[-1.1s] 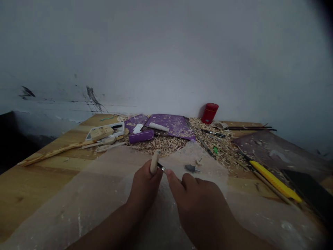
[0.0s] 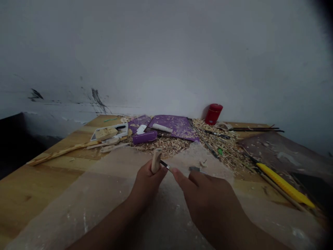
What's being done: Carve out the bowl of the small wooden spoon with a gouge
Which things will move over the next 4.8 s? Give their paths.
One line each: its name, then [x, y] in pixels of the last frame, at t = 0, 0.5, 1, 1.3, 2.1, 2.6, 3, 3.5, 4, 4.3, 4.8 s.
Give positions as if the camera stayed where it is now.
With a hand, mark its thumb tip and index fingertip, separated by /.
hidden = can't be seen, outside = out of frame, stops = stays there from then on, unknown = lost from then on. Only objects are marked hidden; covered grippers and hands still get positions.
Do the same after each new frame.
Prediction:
small wooden spoon: [156, 163] [157, 165] [157, 167] [160, 171] [155, 166] [157, 169] [156, 166] [157, 168] [153, 169] [154, 169] [154, 167]
wood-handled carving gouge: [172, 170] [172, 170] [172, 176] [173, 180] [170, 177] [169, 180] [166, 179] [170, 180] [166, 184] [164, 182] [167, 176]
left hand: [164, 168]/[161, 173] [166, 168]/[162, 173] [170, 177]/[163, 177] [172, 181]/[164, 185] [168, 180]/[163, 176] [171, 181]/[163, 185] [169, 176]/[163, 179] [169, 186]/[163, 179] [172, 180]/[162, 183] [172, 175]/[162, 181] [168, 172]/[162, 175]
right hand: [190, 189]/[174, 171] [190, 186]/[176, 171] [193, 193]/[175, 178] [188, 188]/[172, 181] [184, 185]/[170, 178] [184, 191]/[169, 181] [177, 190]/[164, 177] [185, 190]/[168, 184] [179, 198]/[164, 186] [176, 198]/[162, 182] [181, 188]/[165, 175]

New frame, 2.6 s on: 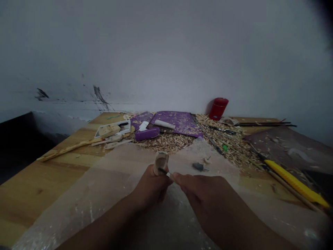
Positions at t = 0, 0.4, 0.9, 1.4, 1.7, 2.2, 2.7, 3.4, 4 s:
small wooden spoon: [160, 165] [159, 163] [159, 165] [156, 166] [156, 165] [156, 163] [160, 165] [156, 162] [165, 152]
wood-handled carving gouge: [172, 177] [169, 175] [172, 177] [169, 180] [167, 178] [169, 173] [172, 176] [164, 171] [212, 139]
left hand: [173, 178]/[166, 181] [172, 172]/[166, 175] [171, 182]/[165, 175] [174, 177]/[165, 179] [174, 171]/[165, 177] [171, 169]/[165, 172] [169, 174]/[165, 176] [171, 167]/[164, 173] [165, 158]/[164, 154]
right hand: [187, 188]/[172, 177] [180, 187]/[167, 174] [188, 187]/[171, 181] [182, 195]/[166, 183] [179, 195]/[165, 179] [184, 185]/[167, 172] [188, 191]/[170, 178] [175, 188]/[164, 172] [209, 144]/[206, 143]

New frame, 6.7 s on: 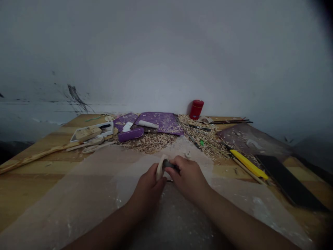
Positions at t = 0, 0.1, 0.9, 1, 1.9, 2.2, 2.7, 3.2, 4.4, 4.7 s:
small wooden spoon: [160, 169] [159, 170] [158, 169] [157, 171] [157, 172] [157, 174] [157, 168] [160, 177] [162, 170] [162, 171]
small gray sanding bit: [168, 165] [166, 171] [167, 163] [164, 172] [163, 175] [168, 170] [174, 160] [176, 161] [166, 172] [166, 176]
left hand: [165, 176]/[168, 170] [165, 175]/[167, 172] [163, 178]/[166, 172] [162, 178]/[165, 172] [162, 179]/[164, 176] [162, 180]/[166, 176] [162, 178]/[163, 175] [163, 191]/[169, 184] [161, 183]/[164, 178] [161, 184]/[166, 179]
right hand: [168, 170]/[169, 170] [167, 171]/[168, 171] [168, 171]/[167, 170] [167, 172]/[167, 171] [166, 179]/[166, 173] [168, 174]/[168, 175] [174, 166]/[175, 166] [176, 163]/[176, 159] [166, 179]/[166, 178] [166, 179]/[166, 178]

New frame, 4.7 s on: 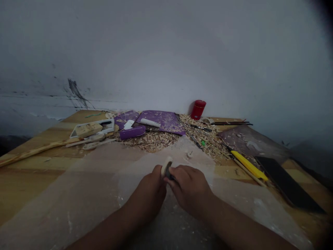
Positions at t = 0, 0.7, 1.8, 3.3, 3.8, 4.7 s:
small wooden spoon: [164, 169] [165, 172] [165, 168] [163, 172] [163, 172] [150, 157]
small gray sanding bit: [169, 174] [172, 170] [171, 176] [174, 168] [174, 166] [179, 154]
left hand: [164, 182]/[169, 177] [169, 181]/[172, 177] [169, 179]/[170, 177] [172, 178]/[175, 172] [171, 181]/[175, 173] [159, 165]/[155, 168]
right hand: [170, 177]/[170, 176] [170, 175]/[170, 175] [168, 177]/[169, 178] [173, 174]/[172, 169] [174, 173]/[172, 169] [185, 179]/[184, 177]

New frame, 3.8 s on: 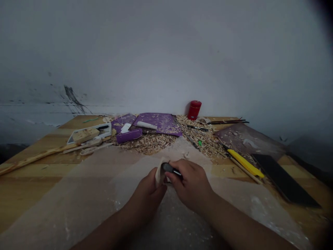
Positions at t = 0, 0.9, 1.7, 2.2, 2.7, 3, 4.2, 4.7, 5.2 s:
small wooden spoon: [159, 174] [145, 160] [149, 164] [145, 164] [150, 170] [148, 174] [142, 173] [145, 175] [142, 175]
wood-handled carving gouge: hidden [178, 183] [168, 164] [163, 168] [163, 169] [162, 175] [153, 176] [159, 180] [156, 179]
small gray sanding bit: [169, 168] [175, 156] stops
left hand: [167, 183]/[171, 175] [155, 168]/[150, 171] [157, 169]/[155, 163] [155, 167]/[154, 165] [158, 178]/[159, 168] [163, 182]/[157, 172] [164, 179]/[158, 176] stops
right hand: [169, 175]/[168, 171] [181, 181]/[181, 178] [176, 169]/[169, 162] [177, 179]/[165, 167] [179, 177]/[167, 167] [179, 186]/[166, 174] [168, 189]/[157, 178] [181, 198]/[163, 181] [169, 197]/[158, 182]

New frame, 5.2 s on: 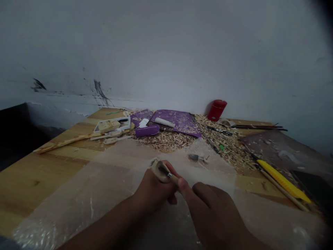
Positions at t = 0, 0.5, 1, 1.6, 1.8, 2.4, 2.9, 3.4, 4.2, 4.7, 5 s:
right hand: [188, 201]/[177, 182] [199, 199]/[183, 179] [194, 202]/[181, 185] [190, 199]/[178, 181] [191, 195]/[179, 180] [189, 192]/[177, 179] [188, 189]/[177, 178] [199, 195]/[183, 177] [184, 194]/[175, 182] [200, 196]/[185, 182] [192, 203]/[180, 189]

